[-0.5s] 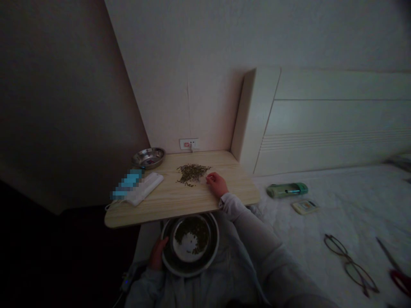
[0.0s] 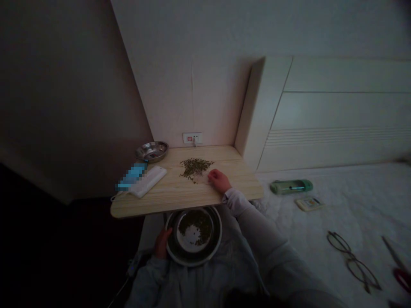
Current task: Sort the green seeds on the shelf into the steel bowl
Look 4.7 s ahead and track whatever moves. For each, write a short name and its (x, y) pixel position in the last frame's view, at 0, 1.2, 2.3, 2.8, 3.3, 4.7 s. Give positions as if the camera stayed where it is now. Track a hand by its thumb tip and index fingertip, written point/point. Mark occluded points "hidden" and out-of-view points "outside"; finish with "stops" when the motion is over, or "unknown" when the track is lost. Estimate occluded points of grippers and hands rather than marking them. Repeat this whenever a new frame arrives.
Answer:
clear plastic lid: (203, 178) (200, 180) (199, 181) (196, 178) (195, 181) (188, 192)
right hand: (209, 176)/(209, 177) (208, 179)/(208, 179) (206, 180)/(206, 180) (203, 177)/(201, 175) (202, 180)/(200, 178) (198, 186)/(194, 187)

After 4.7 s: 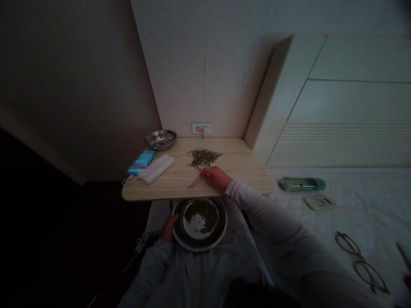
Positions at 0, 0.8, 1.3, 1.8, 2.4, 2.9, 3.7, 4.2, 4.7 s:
clear plastic lid: (195, 181) (209, 168) (213, 174) (209, 179) (206, 185) (205, 188) (207, 187) (212, 188) (211, 188)
left hand: (177, 214)/(180, 213) (183, 213)/(186, 211) (184, 214)/(186, 207) (184, 214)/(185, 204) stops
right hand: (206, 176)/(201, 177) (218, 170)/(216, 168) (223, 177)/(221, 174) (219, 182)/(217, 179) (216, 187)/(214, 184) (215, 190)/(213, 187) (217, 190)/(215, 186) (222, 190)/(221, 187) (222, 192)/(220, 188)

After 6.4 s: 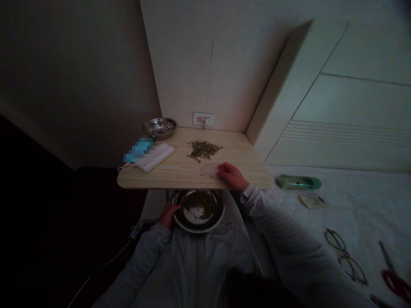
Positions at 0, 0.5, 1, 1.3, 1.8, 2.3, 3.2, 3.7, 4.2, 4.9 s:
clear plastic lid: (209, 171) (206, 174) (202, 181) (201, 183) (207, 170) (202, 151) (188, 154) (188, 158) (191, 160) (200, 152)
right hand: (219, 173)/(218, 170) (216, 175)/(214, 173) (212, 181)/(210, 179) (211, 183)/(209, 180) (217, 173)/(215, 171) (209, 154)/(208, 152) (195, 151)/(191, 151) (198, 153)/(194, 154) (201, 156)/(197, 157) (204, 151)/(202, 150)

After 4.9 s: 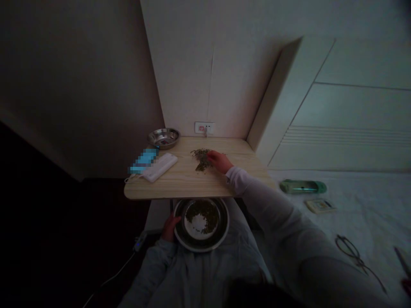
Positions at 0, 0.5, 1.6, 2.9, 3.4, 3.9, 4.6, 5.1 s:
clear plastic lid: (204, 160) (202, 166) (203, 163) (201, 176) (199, 180) (197, 183) (199, 186) (199, 187)
right hand: (208, 160)/(205, 158) (210, 168)/(206, 166) (210, 163)/(207, 162) (211, 176)/(207, 174) (210, 180)/(206, 178) (208, 183)/(204, 181) (210, 186)/(206, 183) (210, 187)/(207, 184)

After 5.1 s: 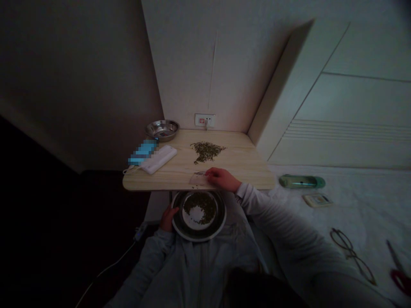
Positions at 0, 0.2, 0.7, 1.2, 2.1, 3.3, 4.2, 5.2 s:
clear plastic lid: (198, 180) (197, 181) (198, 183) (203, 174) (201, 171) (197, 180) (200, 170) (197, 177)
right hand: (209, 179)/(206, 177) (209, 181)/(205, 178) (209, 182)/(205, 179) (213, 176)/(210, 174) (211, 171)/(207, 170) (208, 180)/(205, 178) (210, 172)/(206, 169) (208, 176)/(205, 175)

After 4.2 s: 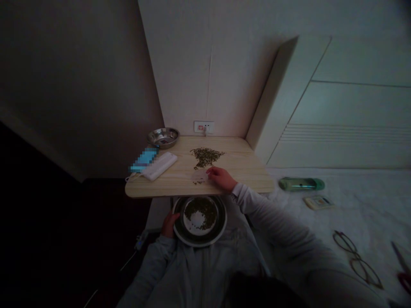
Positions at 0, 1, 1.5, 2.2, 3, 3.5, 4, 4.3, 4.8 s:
clear plastic lid: (200, 175) (198, 182) (199, 180) (199, 183) (198, 188) (203, 177) (203, 177) (201, 179) (196, 184)
right hand: (210, 176)/(206, 174) (208, 181)/(205, 180) (209, 180)/(206, 179) (209, 183)/(205, 182) (208, 186)/(205, 185) (213, 177)/(209, 176) (213, 177)/(209, 175) (212, 179)/(208, 177) (206, 182)/(203, 180)

